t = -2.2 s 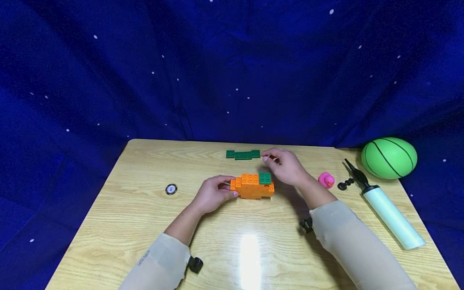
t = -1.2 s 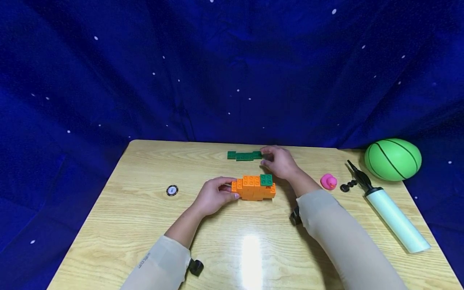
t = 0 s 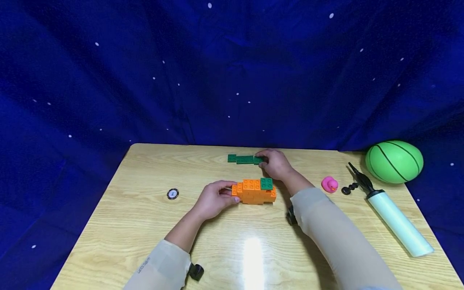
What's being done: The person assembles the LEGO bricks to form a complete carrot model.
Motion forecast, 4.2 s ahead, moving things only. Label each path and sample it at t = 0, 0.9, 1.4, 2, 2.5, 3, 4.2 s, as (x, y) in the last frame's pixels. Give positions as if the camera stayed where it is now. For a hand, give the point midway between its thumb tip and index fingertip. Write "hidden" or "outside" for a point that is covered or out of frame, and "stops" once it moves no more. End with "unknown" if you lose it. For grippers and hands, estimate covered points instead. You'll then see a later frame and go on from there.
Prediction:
green square LEGO brick: (258, 160) (262, 160) (260, 161) (258, 165) (254, 175) (255, 181) (255, 183)
right hand: (259, 159) (263, 158) (262, 160) (260, 165) (257, 174) (257, 180) (257, 182)

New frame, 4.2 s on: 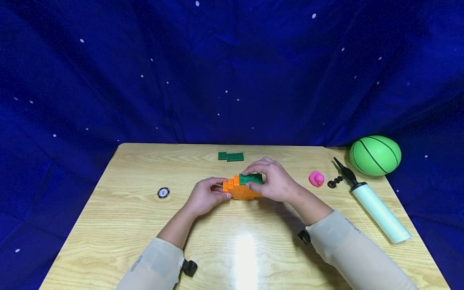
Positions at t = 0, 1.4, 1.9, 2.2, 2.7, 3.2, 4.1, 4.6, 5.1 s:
left hand: (233, 187) (232, 187) (230, 187) (226, 185) (226, 175) (225, 166) (227, 156) (226, 157) (225, 159)
right hand: (247, 179) (262, 185) stops

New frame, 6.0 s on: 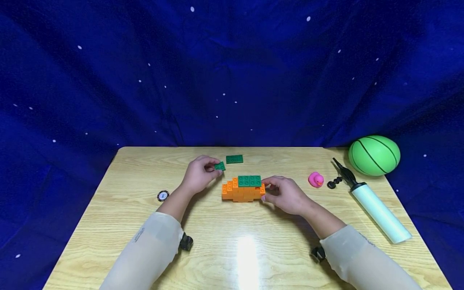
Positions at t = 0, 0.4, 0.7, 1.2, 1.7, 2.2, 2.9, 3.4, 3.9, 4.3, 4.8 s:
green square LEGO brick: (220, 167) (221, 168) (222, 169) (228, 176) (232, 181) stops
left hand: (224, 166) (226, 169) (226, 169) (233, 176) (238, 181) (239, 181) (239, 181) (238, 177) (235, 171) (232, 165) (230, 160)

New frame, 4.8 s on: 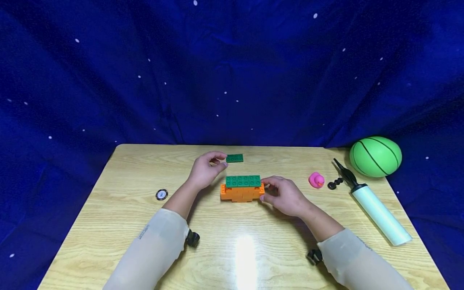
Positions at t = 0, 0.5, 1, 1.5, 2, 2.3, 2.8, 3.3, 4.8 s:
green square LEGO brick: (231, 159) (231, 159) (231, 159) (231, 158) (229, 161) (226, 162) (222, 165) (222, 167) (223, 178)
left hand: (231, 159) (229, 159) (231, 158) (234, 158) (233, 160) (231, 161) (227, 165) (226, 166) (229, 176)

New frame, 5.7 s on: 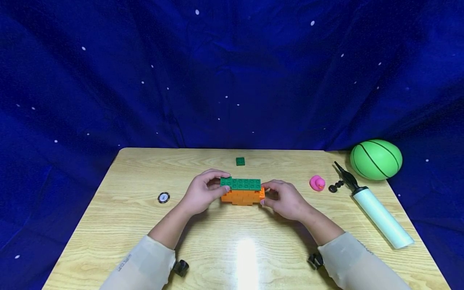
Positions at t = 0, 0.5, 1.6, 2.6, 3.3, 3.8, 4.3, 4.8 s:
left hand: (233, 181) (233, 182) (230, 186) (226, 191) stops
right hand: (262, 192) (262, 191) (260, 191) (262, 192) (262, 182) (258, 174) (252, 167) (248, 164)

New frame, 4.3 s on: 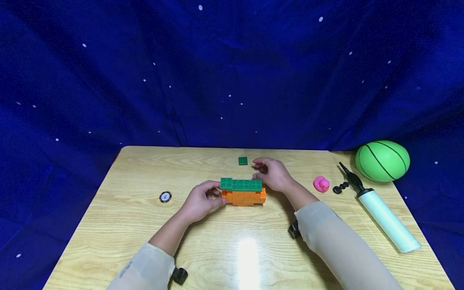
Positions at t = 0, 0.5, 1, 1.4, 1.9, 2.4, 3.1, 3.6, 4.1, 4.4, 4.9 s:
green square LEGO brick: (243, 161) (243, 161) (244, 163) (248, 168) (257, 169) (261, 170) (267, 172) (266, 178) (262, 184) stops
right hand: (255, 167) (251, 164) (248, 164) (252, 168) (261, 168) (265, 170) (269, 171) (266, 176) (262, 180) stops

